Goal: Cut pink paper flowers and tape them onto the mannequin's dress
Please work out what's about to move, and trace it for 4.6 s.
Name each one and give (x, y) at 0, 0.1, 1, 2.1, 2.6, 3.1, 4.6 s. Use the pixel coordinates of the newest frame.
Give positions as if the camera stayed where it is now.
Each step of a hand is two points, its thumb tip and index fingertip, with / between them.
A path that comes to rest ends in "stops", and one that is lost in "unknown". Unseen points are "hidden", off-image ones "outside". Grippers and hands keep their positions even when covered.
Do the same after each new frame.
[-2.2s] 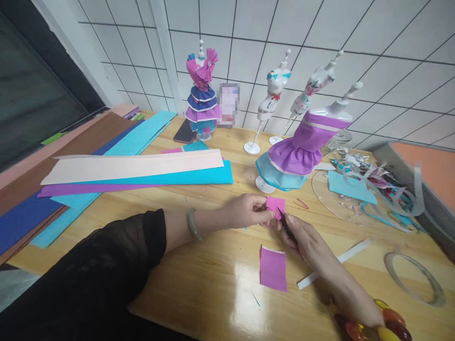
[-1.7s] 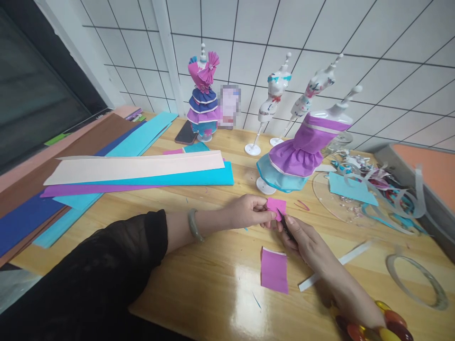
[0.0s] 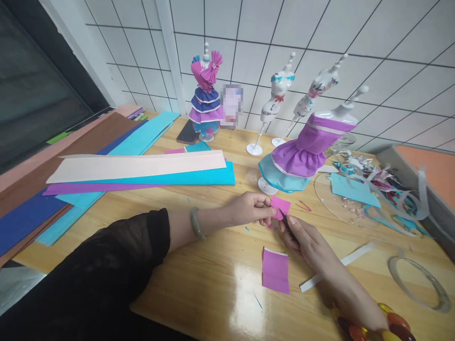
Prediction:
small pink paper piece: (280, 207) (280, 207) (278, 206) (274, 209) (273, 211) (275, 212) (277, 218)
left hand: (283, 213)/(277, 217) (283, 213)/(276, 217) (279, 213)/(273, 218) (282, 217)/(276, 218) (282, 217)/(276, 221) (283, 218)/(278, 223) (283, 225)/(279, 221)

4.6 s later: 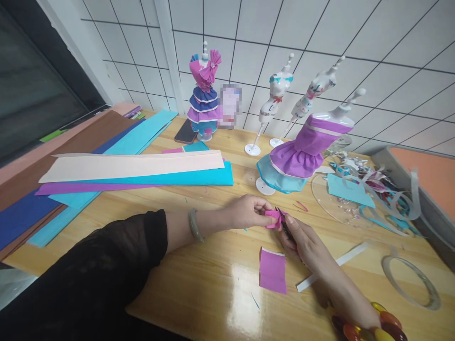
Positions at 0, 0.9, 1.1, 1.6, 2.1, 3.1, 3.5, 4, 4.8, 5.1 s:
left hand: (280, 226)/(276, 222) (279, 217)/(277, 221) (280, 218)/(276, 221) (280, 220)/(276, 223) (281, 220)/(276, 222) (282, 219)/(277, 221) (281, 219)/(277, 220) stops

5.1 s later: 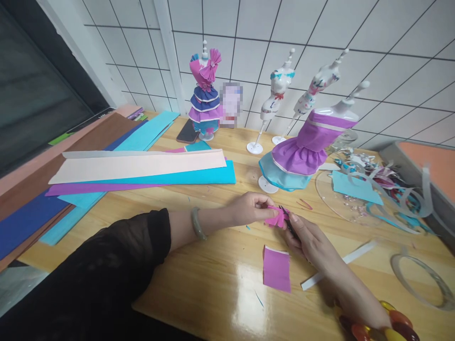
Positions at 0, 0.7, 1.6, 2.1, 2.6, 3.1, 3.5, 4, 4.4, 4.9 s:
right hand: (288, 215)/(287, 235) (287, 214)/(287, 234) (288, 215)/(287, 234) (289, 214)/(282, 229) (288, 215)/(286, 234) (287, 215)/(284, 233) (286, 215)/(285, 234) (288, 217)/(287, 238) (287, 217)/(295, 244) (286, 218)/(293, 243)

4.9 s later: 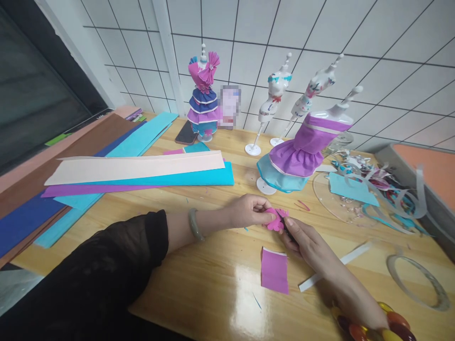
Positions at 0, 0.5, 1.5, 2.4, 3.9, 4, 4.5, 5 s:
small pink paper piece: (276, 220) (276, 219) (275, 215) (275, 220) (275, 214) (275, 215) (275, 216) (269, 203)
left hand: (278, 219)/(271, 220) (279, 218)/(271, 220) (280, 214)/(274, 219) (279, 217)/(268, 222) (278, 220)/(276, 221) (277, 221)/(275, 222) (279, 221)/(278, 222) (271, 207)/(269, 211)
right hand: (284, 219)/(291, 244) (284, 219)/(291, 245) (286, 216)/(285, 236) (284, 217)/(292, 244) (287, 216)/(290, 241) (287, 215)/(289, 240) (287, 216)/(290, 241) (288, 228)/(287, 243)

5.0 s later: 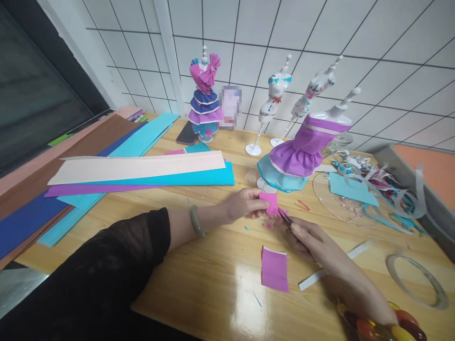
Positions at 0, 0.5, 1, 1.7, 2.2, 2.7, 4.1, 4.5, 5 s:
small pink paper piece: (269, 203) (276, 221) (282, 212) (276, 201) (274, 198) (276, 202) (271, 197) (276, 204) (276, 207)
black and yellow thread snips: (289, 224) (303, 225) (307, 220) (289, 227) stops
left hand: (271, 206)/(269, 210) (279, 230)/(275, 228) (286, 220)/(283, 219) (277, 206)/(273, 214) (277, 204)/(274, 209) (279, 208)/(275, 211) (276, 202)/(272, 206) (279, 211)/(275, 217) (283, 214)/(275, 217)
right hand: (288, 227)/(287, 242) (281, 227)/(287, 235) (284, 217)/(288, 226) (289, 217)/(278, 231) (287, 215)/(277, 228) (287, 212)/(277, 227) (286, 212)/(274, 227) (288, 211)/(274, 226) (288, 212)/(278, 231)

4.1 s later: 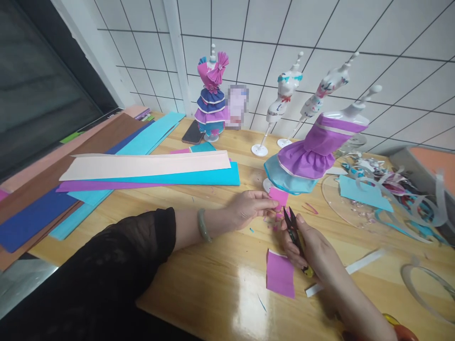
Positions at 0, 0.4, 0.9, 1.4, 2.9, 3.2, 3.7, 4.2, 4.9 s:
small pink paper piece: (279, 199) (284, 207) (284, 209) stops
left hand: (284, 205)/(280, 208) (287, 214)/(283, 220) (291, 217)/(282, 220) stops

